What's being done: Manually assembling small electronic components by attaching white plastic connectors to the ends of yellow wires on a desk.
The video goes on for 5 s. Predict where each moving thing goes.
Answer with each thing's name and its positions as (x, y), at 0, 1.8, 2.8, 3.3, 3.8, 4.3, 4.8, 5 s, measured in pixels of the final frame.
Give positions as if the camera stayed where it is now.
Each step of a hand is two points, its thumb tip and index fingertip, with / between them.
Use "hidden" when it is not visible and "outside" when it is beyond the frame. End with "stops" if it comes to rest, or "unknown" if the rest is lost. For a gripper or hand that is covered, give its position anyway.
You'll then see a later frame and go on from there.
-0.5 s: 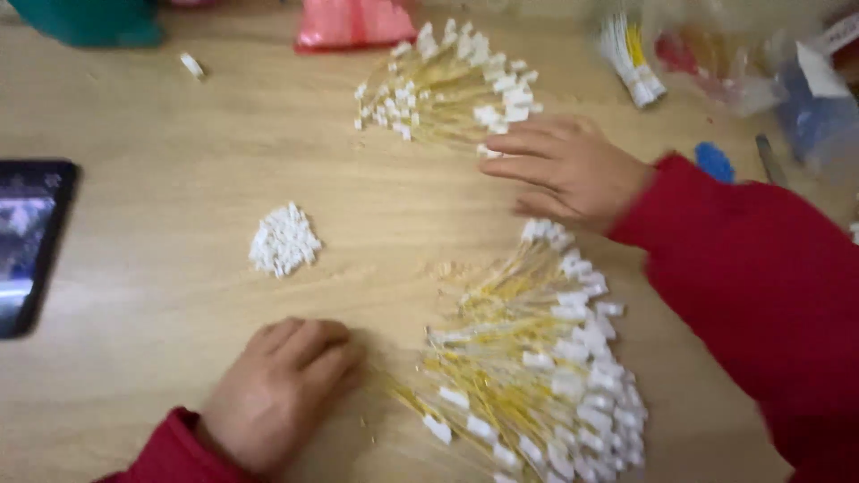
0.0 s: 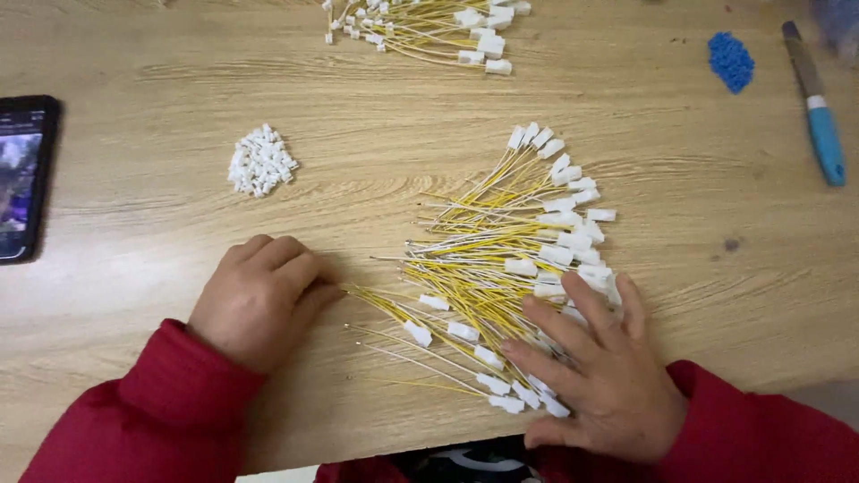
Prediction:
small bunch of yellow wires with white connectors: (413, 322) (577, 61) hidden hidden hidden hidden hidden hidden
few yellow and white wires with white connectors: (454, 380) (454, 380) (454, 380) (430, 309) (460, 104) (477, 123) (465, 140) hidden
single wire pair with white connector: hidden hidden hidden hidden hidden hidden (519, 133) (544, 106)
left hand: (339, 286)/(325, 279) (376, 37)/(349, 39) (394, 351)/(381, 280) (373, 313)/(352, 308) (402, 128)/(380, 124) (434, 149)/(417, 145) (424, 172)/(411, 165) (446, 135)/(437, 105)
right hand: (523, 444)/(507, 349) (553, 135)/(520, 75) (529, 181)/(509, 129) (494, 124)/(478, 91) (465, 159)/(462, 114) (540, 94)/(511, 71) (562, 129)/(538, 106) (585, 113)/(565, 76)

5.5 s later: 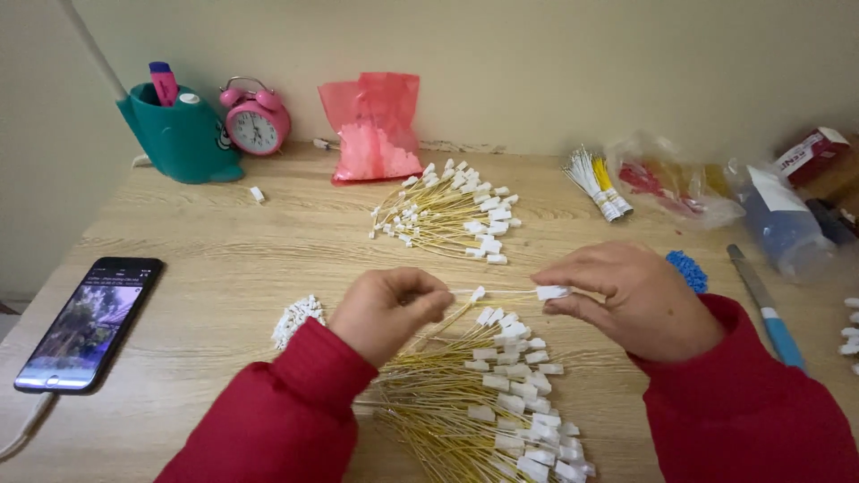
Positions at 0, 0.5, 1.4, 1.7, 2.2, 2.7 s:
single wire pair with white connector: (510, 294) (473, 252) (446, 284) (451, 287) (452, 272) (454, 280)
left hand: (452, 301)/(452, 309) (412, 273)/(415, 268) (430, 291)/(435, 286) (439, 295)/(433, 296) (323, 309)/(328, 299) (335, 320)/(330, 319)
right hand: (544, 310)/(531, 283) (469, 305)/(458, 293) (445, 285)/(439, 284) (446, 295)/(439, 292) (454, 282)/(449, 274) (452, 287)/(449, 282)

